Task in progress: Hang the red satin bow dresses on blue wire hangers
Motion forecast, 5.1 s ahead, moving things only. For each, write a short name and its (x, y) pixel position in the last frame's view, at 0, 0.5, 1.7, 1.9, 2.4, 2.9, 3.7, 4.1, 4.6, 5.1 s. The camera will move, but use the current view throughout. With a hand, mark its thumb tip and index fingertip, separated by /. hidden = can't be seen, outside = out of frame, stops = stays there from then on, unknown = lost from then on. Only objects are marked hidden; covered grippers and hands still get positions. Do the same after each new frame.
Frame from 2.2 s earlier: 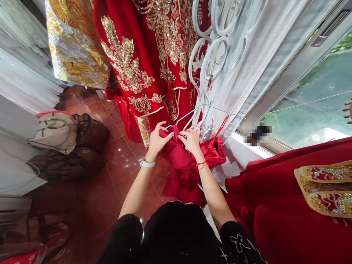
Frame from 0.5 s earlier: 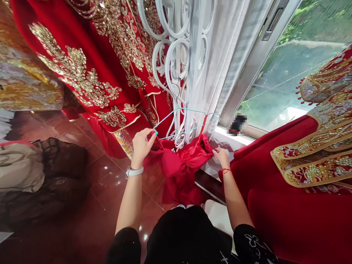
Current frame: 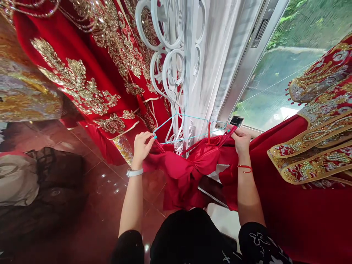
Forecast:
red satin bow dress: (187, 171) (187, 169) (180, 163) (179, 165) (179, 163) (186, 163) (188, 163) (188, 166) (186, 163) (178, 164)
blue wire hanger: (181, 128) (182, 128) (179, 125) (179, 125) (178, 124) (176, 126) (176, 126) (175, 126) stops
left hand: (155, 137)/(157, 138) (158, 137)/(159, 140) (143, 154)/(142, 151) (150, 143)/(150, 137) (159, 134)/(155, 128) (202, 136)/(201, 130) (201, 136)/(205, 135) (198, 135)/(199, 132) (198, 132)/(199, 130) (148, 144)/(148, 142)
right hand: (228, 130)/(227, 128) (212, 124)/(211, 124) (153, 143)/(154, 145) (155, 146)/(154, 146) (184, 137)/(180, 133) (214, 139)/(213, 136) (208, 121)/(206, 124) (224, 134)/(222, 133) (220, 148)/(216, 145) (220, 143)/(223, 135)

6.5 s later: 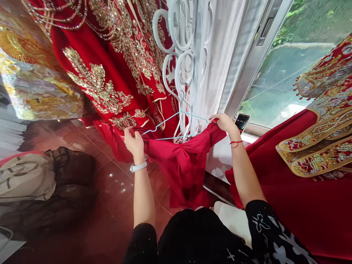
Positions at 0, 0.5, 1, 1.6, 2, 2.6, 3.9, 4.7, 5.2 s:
red satin bow dress: (184, 161) (187, 163) (191, 177) (194, 178) (192, 177) (193, 175) (188, 168) (190, 168) (187, 170)
blue wire hanger: (180, 125) (180, 125) (180, 125) (180, 125) (180, 125) (180, 125) (187, 124) stops
left hand: (137, 133)/(136, 128) (141, 146)/(142, 139) (156, 156)/(158, 152) (159, 154)/(161, 151) (157, 156)/(159, 152) (152, 156)/(155, 154) (160, 133)/(156, 134) (162, 173)/(161, 175) (145, 143)/(145, 137)
right hand: (219, 121)/(211, 120) (224, 125)/(220, 128) unknown

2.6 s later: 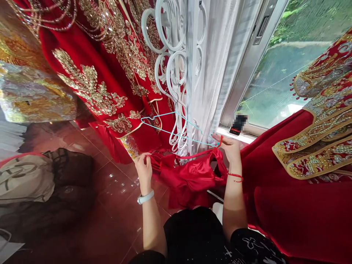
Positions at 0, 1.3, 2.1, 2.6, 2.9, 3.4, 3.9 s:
red satin bow dress: (188, 177) (184, 170) (186, 169) (183, 172) (183, 168) stops
left hand: (148, 157)/(151, 155) (155, 135)/(151, 135) (158, 175)/(157, 177) (140, 145)/(140, 138) (153, 135)/(155, 128) (157, 138)/(162, 132) (159, 142)/(159, 139)
right hand: (215, 141)/(216, 136) (209, 121)/(209, 123) (159, 142)/(156, 143) (161, 145)/(159, 146) (161, 145)/(159, 146) (161, 148)/(160, 146) (161, 151)/(159, 146)

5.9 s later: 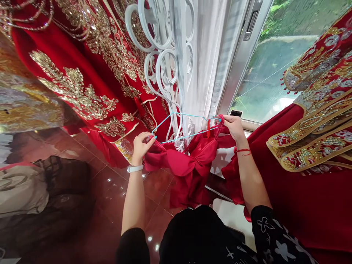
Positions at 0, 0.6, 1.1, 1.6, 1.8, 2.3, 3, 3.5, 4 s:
red satin bow dress: (188, 165) (186, 165) (181, 164) (181, 165) (182, 163) (185, 162) (191, 161) stops
left hand: (155, 137)/(154, 139) (154, 138)/(151, 135) (152, 158)/(146, 152) (152, 142)/(152, 138) (158, 140)/(158, 135) (180, 136)/(182, 129) (206, 131)/(202, 134) (198, 131)/(203, 129) (197, 132)/(198, 130)
right hand: (217, 119)/(215, 118) (199, 128)/(196, 119) (148, 140)/(147, 143) (152, 144)/(150, 143) (156, 144)/(150, 143) (214, 132)/(213, 129) (219, 119)/(217, 121) (203, 118)/(201, 120) (206, 136)/(207, 122)

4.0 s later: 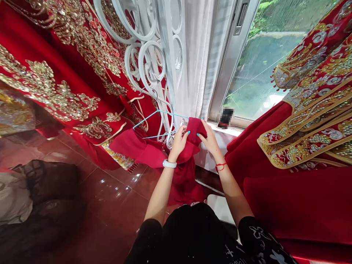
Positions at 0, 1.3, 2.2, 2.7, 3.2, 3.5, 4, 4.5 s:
red satin bow dress: (183, 161) (173, 161) (173, 165) (171, 158) (177, 174) (179, 176) (178, 168) (175, 176)
blue wire hanger: (164, 124) (159, 126) (159, 126) (159, 126) (159, 126) (159, 126) (157, 125) (154, 125)
left hand: (189, 132)/(190, 129) (157, 201)/(161, 191) (133, 136)/(130, 129) (112, 141)/(114, 134) (135, 159)/(138, 154) (134, 162)/(137, 158) (132, 164)/(134, 161) (144, 174)/(145, 176)
right hand: (199, 135)/(199, 121) (201, 198)/(198, 189) (190, 121)/(190, 118) (210, 120)/(204, 120) unknown

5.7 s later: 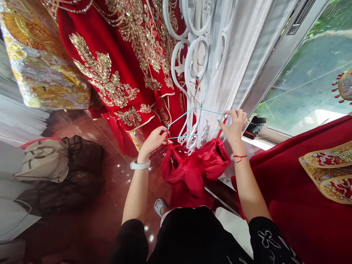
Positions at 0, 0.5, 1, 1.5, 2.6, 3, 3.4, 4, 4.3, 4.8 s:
left hand: (168, 133)/(169, 133) (166, 159)/(167, 153) (152, 157)/(151, 154) (150, 134)/(153, 124) (167, 133)/(164, 135) (166, 132)/(164, 132) (168, 133)/(167, 132) (168, 134)/(167, 133) (166, 134)/(165, 133) (165, 135)/(164, 133)
right hand: (222, 122)/(223, 121) (167, 137)/(164, 136) (169, 138)/(168, 141) (171, 142)/(169, 144) (234, 155)/(232, 158) (243, 133)/(245, 131) (230, 122)/(230, 121) (226, 126)/(220, 118) (224, 121)/(219, 116) (225, 119)/(225, 122)

